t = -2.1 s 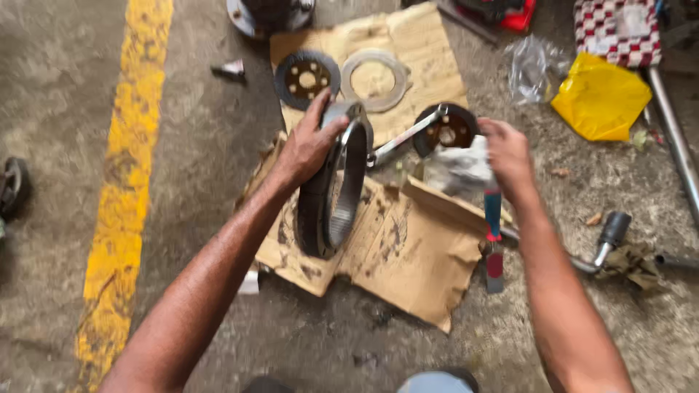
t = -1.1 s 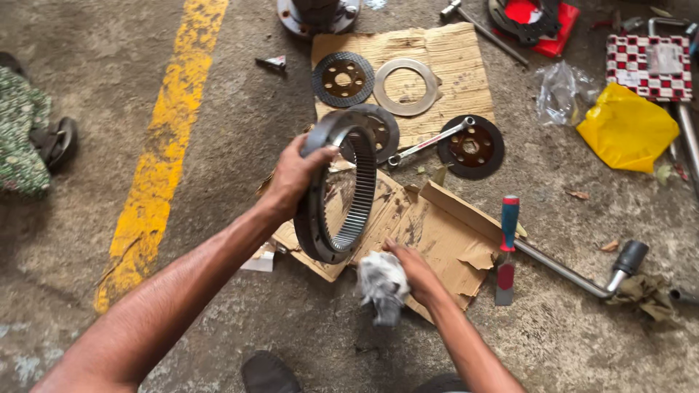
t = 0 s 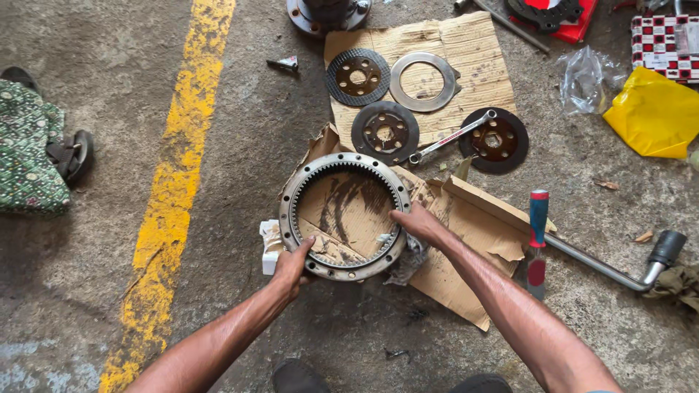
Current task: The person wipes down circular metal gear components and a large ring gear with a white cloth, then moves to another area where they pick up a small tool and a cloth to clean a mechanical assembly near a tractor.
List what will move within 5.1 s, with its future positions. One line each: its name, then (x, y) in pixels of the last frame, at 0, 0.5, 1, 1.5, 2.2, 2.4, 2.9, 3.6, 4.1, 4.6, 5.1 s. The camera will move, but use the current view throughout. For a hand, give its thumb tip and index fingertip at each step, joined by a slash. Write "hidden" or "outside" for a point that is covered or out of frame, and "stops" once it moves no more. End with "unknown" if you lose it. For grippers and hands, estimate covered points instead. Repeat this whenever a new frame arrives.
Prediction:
large metal ring gear: (345, 216) (346, 218) (358, 198) stops
white cloth: (405, 258) (477, 237) (391, 289) (383, 284) (382, 292) (385, 294) (382, 293) (378, 268) (360, 256) stops
left hand: (311, 239)/(313, 246) (308, 242)/(309, 256) (405, 267)/(410, 275) (399, 276)/(399, 280) (397, 281)/(396, 285) (400, 281)/(399, 287) (398, 282)/(395, 286) (393, 256)/(390, 260) (374, 245)/(369, 251) stops
right hand: (395, 214)/(398, 216) (444, 219)/(458, 228) (414, 244)/(413, 246) (402, 196)/(404, 193) (454, 221)/(455, 211) (405, 209)/(405, 202) (395, 218)/(398, 221) (404, 212)/(404, 202) (403, 219)/(405, 210) (401, 220)/(404, 210) (402, 214)/(403, 209)

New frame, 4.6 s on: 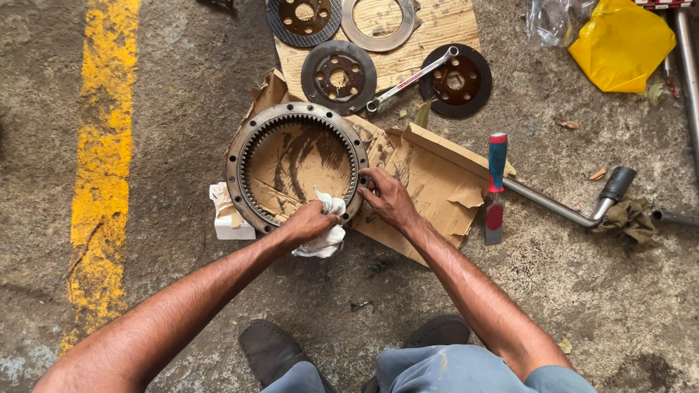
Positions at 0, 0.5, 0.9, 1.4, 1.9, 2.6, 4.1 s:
large metal ring gear: (297, 170) (297, 170) (297, 170) (297, 170) (308, 167) (305, 172) outside
white cloth: (324, 230) (325, 229) (324, 231) (375, 248) (320, 228) (320, 234) (476, 87)
scraper with blue and red handle: (495, 189) (495, 189) (495, 189) (495, 189) (495, 189) (495, 189) (585, 60)
left hand: (336, 219)/(331, 226) (337, 219)/(332, 226) (336, 222)/(332, 228) (370, 220)/(380, 232) (238, 167)/(247, 178) (239, 160)/(249, 180) (473, 131)/(478, 85)
right hand: (360, 189)/(362, 178) (361, 182)/(362, 177) (359, 192)/(367, 197) (388, 229)/(384, 198) (321, 219)/(320, 221) (320, 218)/(323, 217) (551, 83)/(544, 90)

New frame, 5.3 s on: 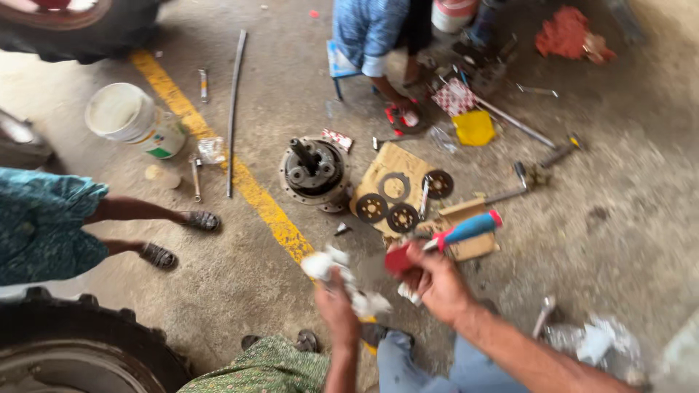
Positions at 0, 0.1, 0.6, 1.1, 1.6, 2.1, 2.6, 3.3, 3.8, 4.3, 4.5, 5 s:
white cloth: (336, 275) (319, 270) (415, 259) (320, 185) (316, 162) (327, 162) (259, 139) (238, 126) (257, 139) (260, 140) (254, 143) (244, 130)
scraper with blue and red handle: (439, 242) (457, 233) (508, 216) (372, 148) (375, 134) (391, 122) (322, 111) (305, 136) (317, 141) (313, 149) (320, 152) (308, 123)
left hand: (335, 271)/(343, 266) (314, 261)/(324, 261) (392, 238)/(409, 240) (330, 167)/(334, 170) (321, 142)/(323, 150) (331, 139)/(334, 148) (269, 120)/(274, 122) (253, 109)/(257, 116) (268, 124)/(272, 133) (269, 128)/(271, 134) (266, 125)/(268, 129) (257, 114)/(257, 115)
right hand: (420, 249)/(412, 245) (441, 234)/(432, 231) (477, 229)/(472, 220) (362, 163)/(360, 157) (361, 146)/(360, 142) (367, 134)/(369, 130) (303, 117)/(309, 114) (287, 133)/(295, 129) (297, 140)/(305, 136) (292, 143)/(302, 139) (300, 145)/(310, 139) (287, 126)/(296, 121)

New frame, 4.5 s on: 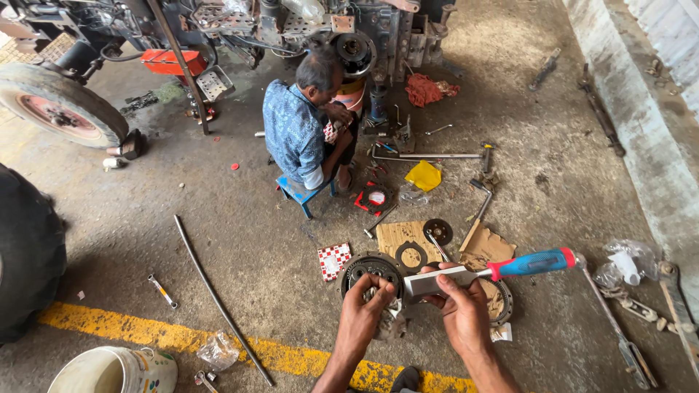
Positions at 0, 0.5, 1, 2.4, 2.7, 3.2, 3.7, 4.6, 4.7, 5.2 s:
white cloth: (391, 317) (374, 311) (239, 279) (213, 159) (199, 147) (208, 161) (226, 167) stops
scraper with blue and red handle: (488, 272) (446, 253) (301, 223) (281, 136) (275, 141) (281, 157) (297, 156) stops
left hand: (390, 287)/(390, 290) (374, 282)/(369, 284) (243, 255)/(240, 254) (224, 144)/(226, 147) (217, 130)/(220, 135) (230, 145)/(231, 150) (246, 149)/(246, 156) (249, 154)/(250, 163) (247, 155)/(249, 162) (247, 149)/(247, 158)
right hand: (444, 280)/(441, 267) (412, 271)/(406, 259) (277, 238)/(278, 233) (252, 144)/(257, 140) (249, 141)/(259, 136) (260, 151)/(270, 146) (274, 151)/(282, 144) (275, 158)/(283, 152) stops

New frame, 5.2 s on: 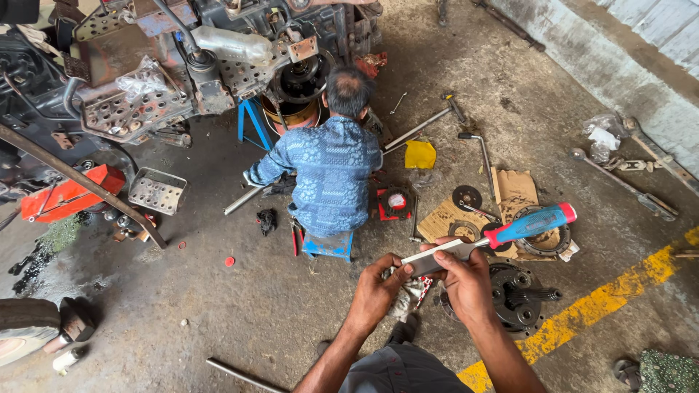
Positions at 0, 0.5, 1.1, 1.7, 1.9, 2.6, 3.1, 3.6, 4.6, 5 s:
white cloth: (404, 300) (400, 303) (402, 259) (423, 250) (422, 260) (412, 273) (423, 264) (465, 269) (414, 258) (422, 247)
scraper with blue and red handle: (489, 239) (490, 235) (479, 248) (502, 241) (501, 245) (530, 245) (510, 256) (507, 249) (534, 244) (508, 250)
left hand: (410, 267)/(406, 276) (409, 270)/(407, 280) (396, 252)/(399, 244) (420, 250)/(410, 238) (421, 246)/(419, 250) (400, 244)/(405, 250) (429, 256)/(425, 260) (467, 287)/(473, 261) (403, 246)/(398, 239) (426, 235)/(422, 233)
right hand: (444, 255)/(441, 242) (450, 251)/(448, 237) (431, 261)/(430, 248) (453, 248)/(455, 235) (452, 248)/(449, 237) (482, 244)/(479, 232) (471, 258)/(468, 249) (475, 249)/(471, 243) (492, 239)/(485, 232) (471, 242)/(466, 235)

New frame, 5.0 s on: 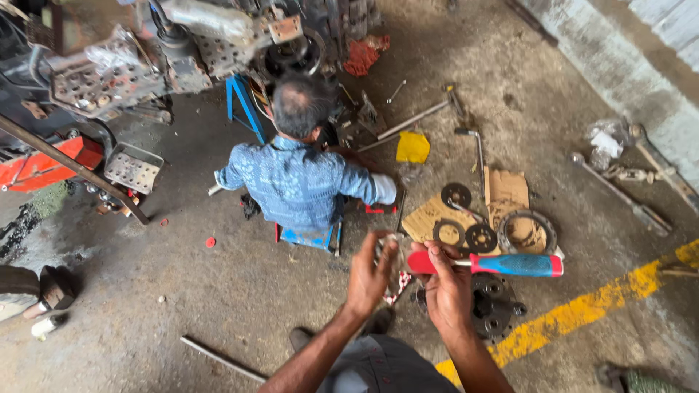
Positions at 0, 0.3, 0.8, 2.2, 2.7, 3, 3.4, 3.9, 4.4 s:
white cloth: (387, 253) (372, 248) (357, 280) outside outside outside outside outside outside
scraper with blue and red handle: (474, 263) (488, 257) (529, 327) outside outside outside outside (636, 206) (593, 199)
left hand: (391, 242)/(389, 238) (368, 236)/(372, 230) (370, 257)/(371, 254) outside outside outside outside (697, 274)/(674, 270) outside/(685, 277)
right hand: (438, 252)/(434, 244) (451, 246)/(448, 237) (489, 302)/(485, 293) outside outside outside outside (635, 206)/(639, 212) (618, 183)/(611, 183)

